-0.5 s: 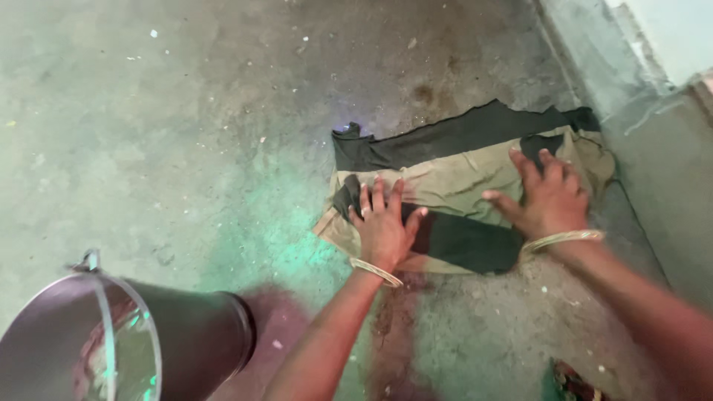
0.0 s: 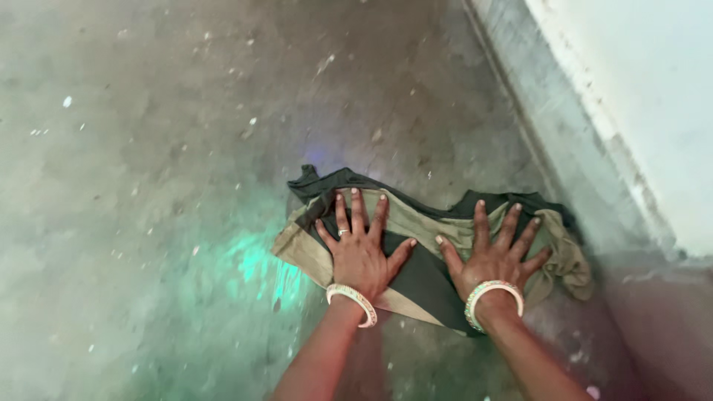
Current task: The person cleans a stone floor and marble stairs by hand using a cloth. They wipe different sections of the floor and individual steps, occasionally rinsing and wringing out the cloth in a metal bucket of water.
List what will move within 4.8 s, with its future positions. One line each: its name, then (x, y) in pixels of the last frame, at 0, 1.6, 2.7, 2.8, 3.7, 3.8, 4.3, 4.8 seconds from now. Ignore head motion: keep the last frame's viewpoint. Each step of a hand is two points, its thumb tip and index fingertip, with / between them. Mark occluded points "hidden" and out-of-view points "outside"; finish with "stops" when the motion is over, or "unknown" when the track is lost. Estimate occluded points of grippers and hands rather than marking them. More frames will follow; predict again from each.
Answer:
khaki and black cleaning cloth: (429, 245) (389, 103) (402, 123) (386, 119) (412, 163) (424, 213) (451, 287) (449, 278)
left hand: (413, 241)/(381, 193) (382, 95)/(361, 68) (371, 171)/(360, 137) (369, 174)/(357, 141) (368, 193)/(356, 153) (383, 242)/(374, 200) (411, 326)/(402, 277) (411, 314)/(405, 266)

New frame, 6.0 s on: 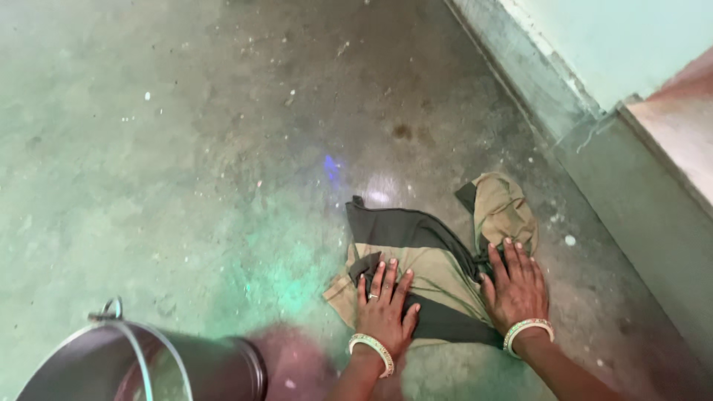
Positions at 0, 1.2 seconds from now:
khaki and black cleaning cloth: (437, 273) (318, 217)
left hand: (417, 306)/(408, 270) (320, 254)/(300, 230)
right hand: (484, 277)/(493, 245) (333, 260)/(320, 232)

